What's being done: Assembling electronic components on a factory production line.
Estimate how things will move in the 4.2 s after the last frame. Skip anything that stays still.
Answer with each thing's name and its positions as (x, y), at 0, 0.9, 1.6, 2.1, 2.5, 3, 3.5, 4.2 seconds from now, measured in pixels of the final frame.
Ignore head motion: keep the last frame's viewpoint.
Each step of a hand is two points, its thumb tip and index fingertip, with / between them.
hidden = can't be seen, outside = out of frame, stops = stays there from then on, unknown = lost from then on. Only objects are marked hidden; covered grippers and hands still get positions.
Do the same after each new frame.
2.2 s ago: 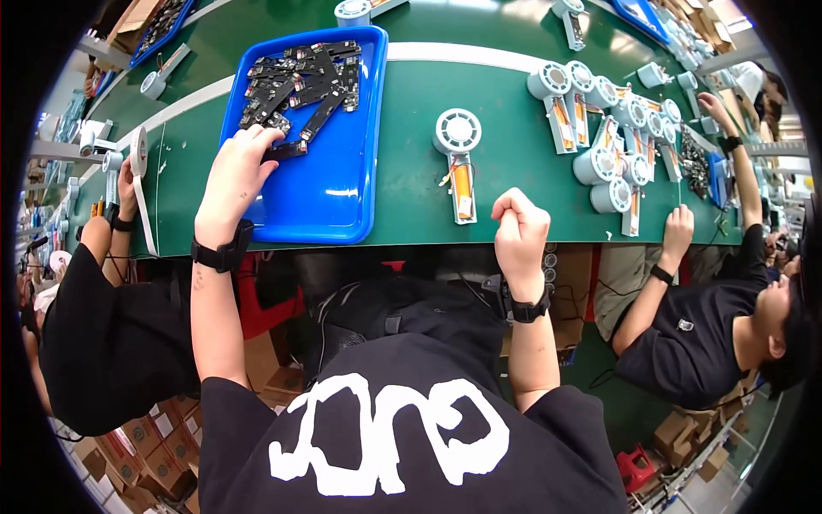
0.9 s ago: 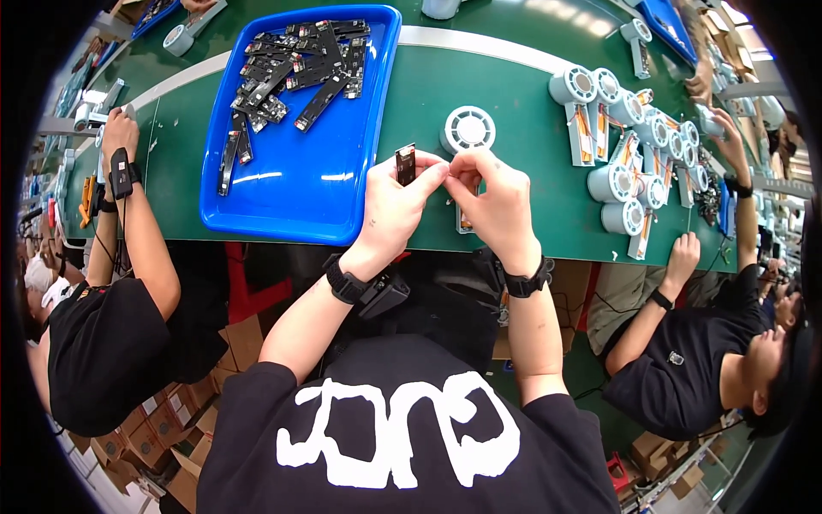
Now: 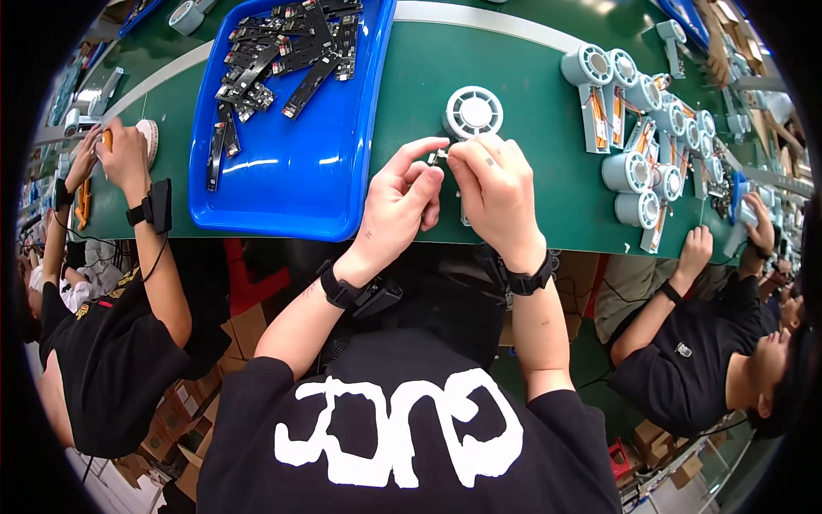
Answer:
black circuit board: (430, 164) (438, 164) (442, 164) stops
right hand: (454, 158)/(457, 156) (457, 159)/(464, 162) (458, 161)/(466, 162) (461, 162)/(467, 162) (462, 163)/(470, 162) (464, 160)/(470, 161) (462, 160)/(466, 159) (471, 159)/(473, 147)

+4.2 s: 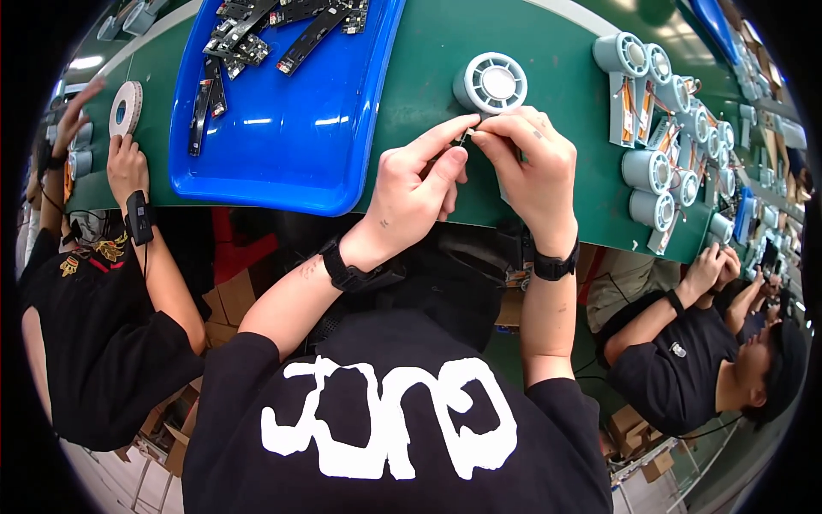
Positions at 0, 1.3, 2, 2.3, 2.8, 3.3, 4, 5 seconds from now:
black circuit board: (460, 141) (546, 159) (536, 160) (535, 160) (535, 161) (526, 163) (523, 169) (504, 157)
left hand: (460, 150)/(473, 119) (500, 134)/(503, 118) (515, 141)/(521, 132) (517, 142)/(521, 134) (516, 142)/(520, 136) (506, 147)/(514, 143) (507, 153)/(510, 146) (488, 162)/(500, 144)
right hand: (488, 136)/(493, 122) (549, 154)/(533, 125) (530, 173)/(536, 133) (527, 173)/(535, 133) (530, 170)/(537, 134) (522, 173)/(527, 137) (515, 183)/(518, 146) (517, 188)/(512, 147)

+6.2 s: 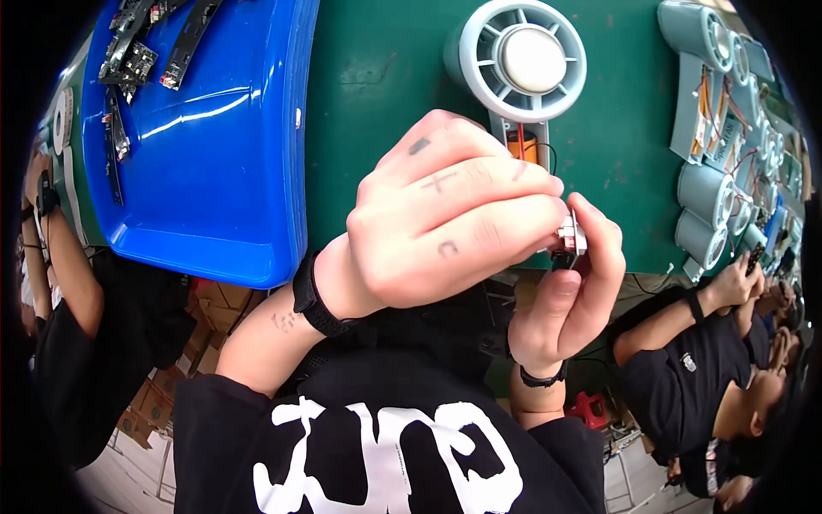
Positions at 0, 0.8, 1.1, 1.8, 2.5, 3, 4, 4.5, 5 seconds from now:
black circuit board: (570, 240) (574, 250) (577, 252) (598, 197) (591, 160) (541, 161) (527, 159) (539, 160) (531, 171)
left hand: (528, 223)/(553, 198) (548, 252)/(558, 202) (552, 256)/(553, 204) (480, 181)/(492, 157) (526, 143)/(547, 127) (475, 118)/(451, 76) (473, 131)/(470, 117) (490, 142)/(507, 135) (504, 150)/(495, 132)
right hand: (560, 272)/(574, 195) (556, 282)/(573, 206) (538, 241)/(552, 219) (610, 180)/(607, 118) (576, 165)/(592, 117) (538, 164)/(535, 112) (525, 168)/(531, 117) (528, 173)/(537, 125) (523, 180)/(538, 144)

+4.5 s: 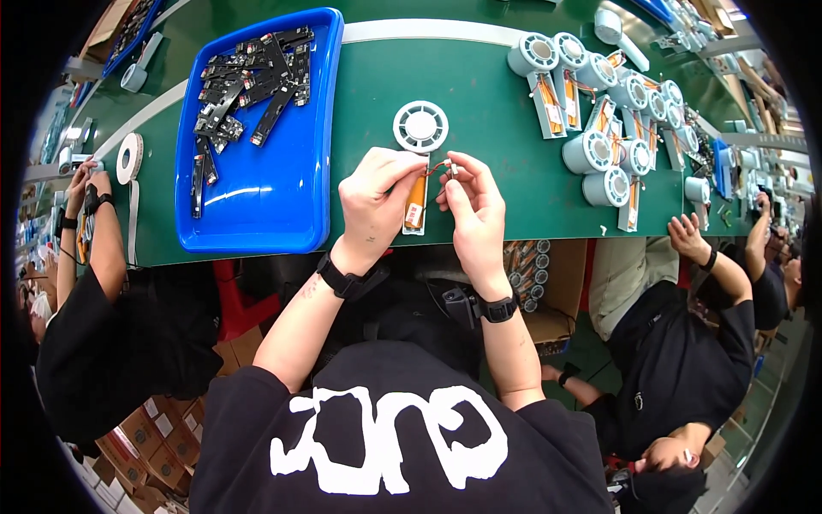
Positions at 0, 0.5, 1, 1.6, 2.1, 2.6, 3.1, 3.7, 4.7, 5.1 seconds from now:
black circuit board: (452, 173) (446, 179) (445, 180) (446, 179) (443, 175) (440, 174) (439, 162) (439, 154) (452, 151) (452, 177)
left hand: (418, 168)/(423, 159) (429, 171)/(418, 160) (424, 172)/(422, 164) (426, 171)/(424, 164) (426, 172)/(425, 166) (427, 173)/(429, 162) (438, 190)/(420, 150) (429, 173)/(418, 149) (440, 176)/(424, 154) (426, 170)/(422, 158)
right hand: (447, 182)/(445, 155) (444, 186)/(443, 162) (444, 189)/(441, 167) (447, 187)/(442, 166) (443, 183)/(439, 163) (447, 187)/(438, 165) (443, 171)/(440, 152) (444, 162)/(443, 146) (456, 152)/(456, 141) (451, 162)/(446, 153)

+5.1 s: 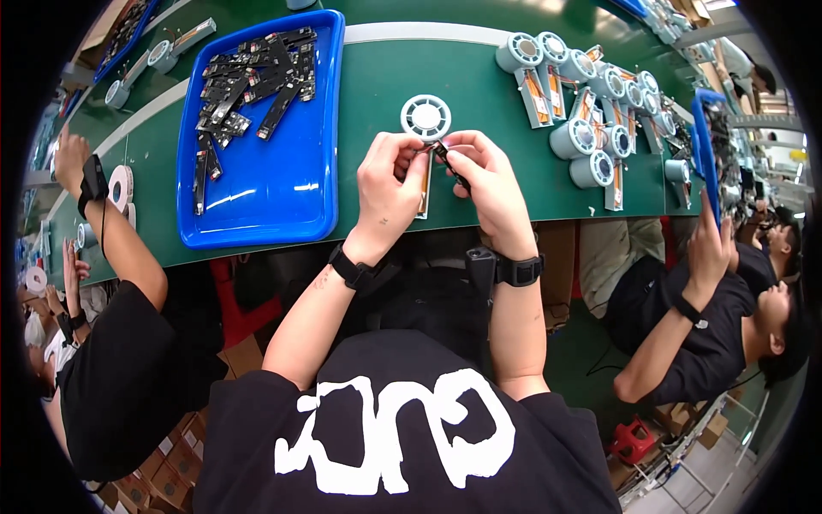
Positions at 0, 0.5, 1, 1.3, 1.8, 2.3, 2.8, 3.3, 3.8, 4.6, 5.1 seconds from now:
light blue handheld fan: (425, 136) (420, 136) (416, 125) (397, 120) (423, 136) (421, 132) (401, 134) (379, 146) (336, 105) outside outside
black circuit board: (450, 164) (419, 149) (424, 159) (417, 162) (429, 169) (436, 165) (419, 163) (415, 188) (378, 133) hidden hidden
light blue handheld fan: (171, 50) (171, 50) (171, 50) (171, 50) (171, 50) (171, 50) (171, 50) (171, 50) (171, 50) outside (412, 45)
left hand: (425, 160)/(421, 148) (406, 154)/(407, 147) (395, 147)/(394, 139) (385, 133)/(362, 115) (407, 152)/(405, 148) (414, 159)/(417, 151) (421, 162)/(425, 153) (406, 167)/(413, 146) (395, 133)/(394, 119) unknown
right hand: (448, 151)/(442, 143) (423, 156)/(427, 145) (421, 164)/(432, 151) (414, 166)/(422, 154) (422, 169)/(433, 149) (426, 160)/(438, 141) (411, 187)/(430, 147) (414, 196)/(427, 169) (396, 151)/(403, 110) outside (416, 76)/(441, 65)

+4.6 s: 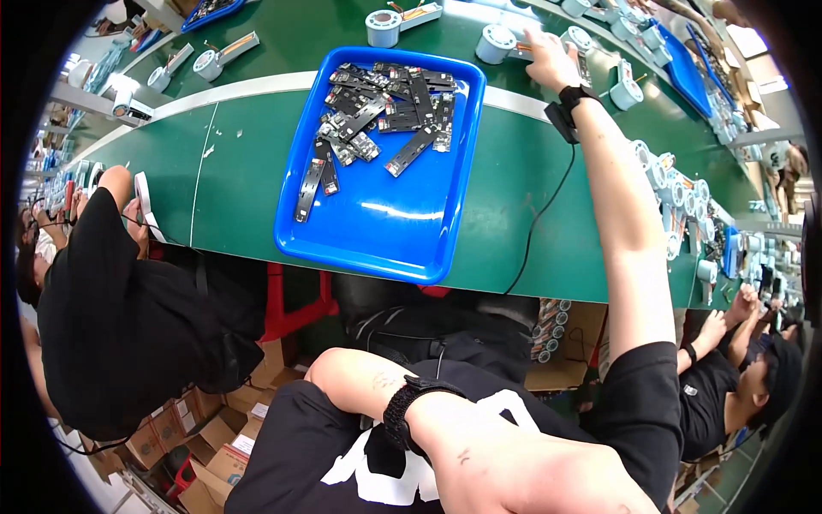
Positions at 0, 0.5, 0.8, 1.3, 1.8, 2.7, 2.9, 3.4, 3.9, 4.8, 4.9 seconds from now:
light blue handheld fan: (506, 46) (540, 127) (591, 158) stops
light blue handheld fan: (393, 24) (393, 24) (393, 24) (456, 34) (551, 213) stops
black circuit board: (310, 190) (310, 190) (310, 190) (310, 190) (310, 190) (309, 200) (311, 187) (511, 234) (508, 245) (513, 252) (514, 254)
left hand: outside outside outside outside (398, 224)/(403, 216) (307, 189)/(303, 164) (310, 185)/(309, 165) (507, 242)/(515, 227) (506, 228)/(516, 217) (511, 232)/(521, 225) (513, 234)/(524, 227)
right hand: (532, 54)/(528, 31) (529, 152)/(550, 147) (580, 186)/(601, 185) (483, 28)/(494, 25) (543, 244)/(560, 249) (548, 238)/(551, 230) (551, 237)/(552, 228) (538, 232)/(541, 222) (527, 232)/(532, 228) stops

